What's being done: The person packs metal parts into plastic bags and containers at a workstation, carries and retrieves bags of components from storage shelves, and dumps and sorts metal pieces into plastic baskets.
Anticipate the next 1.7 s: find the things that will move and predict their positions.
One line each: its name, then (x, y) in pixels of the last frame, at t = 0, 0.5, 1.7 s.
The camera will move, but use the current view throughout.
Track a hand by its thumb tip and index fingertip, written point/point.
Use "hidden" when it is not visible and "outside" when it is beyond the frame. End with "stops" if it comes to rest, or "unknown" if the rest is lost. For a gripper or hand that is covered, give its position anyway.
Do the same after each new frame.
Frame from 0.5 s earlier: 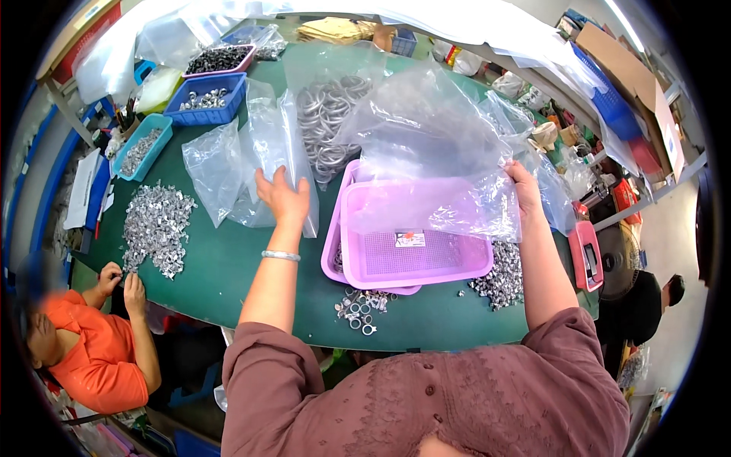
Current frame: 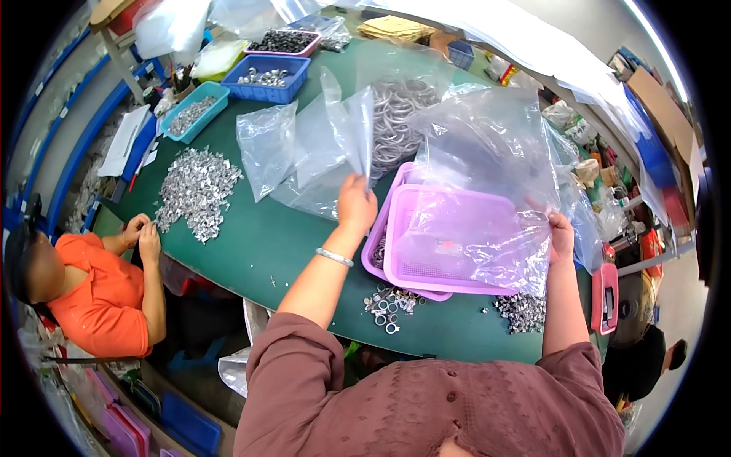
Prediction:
large clear plastic bag: (485, 183) (468, 192) (351, 105)
folded clear plastic bag: (331, 149) (386, 180) (335, 98)
left hand: (371, 193)/(366, 179) (439, 231)/(447, 201) (285, 188)/(253, 187)
right hand: (554, 219)/(531, 202) (525, 221)/(511, 196) (356, 104)/(368, 96)

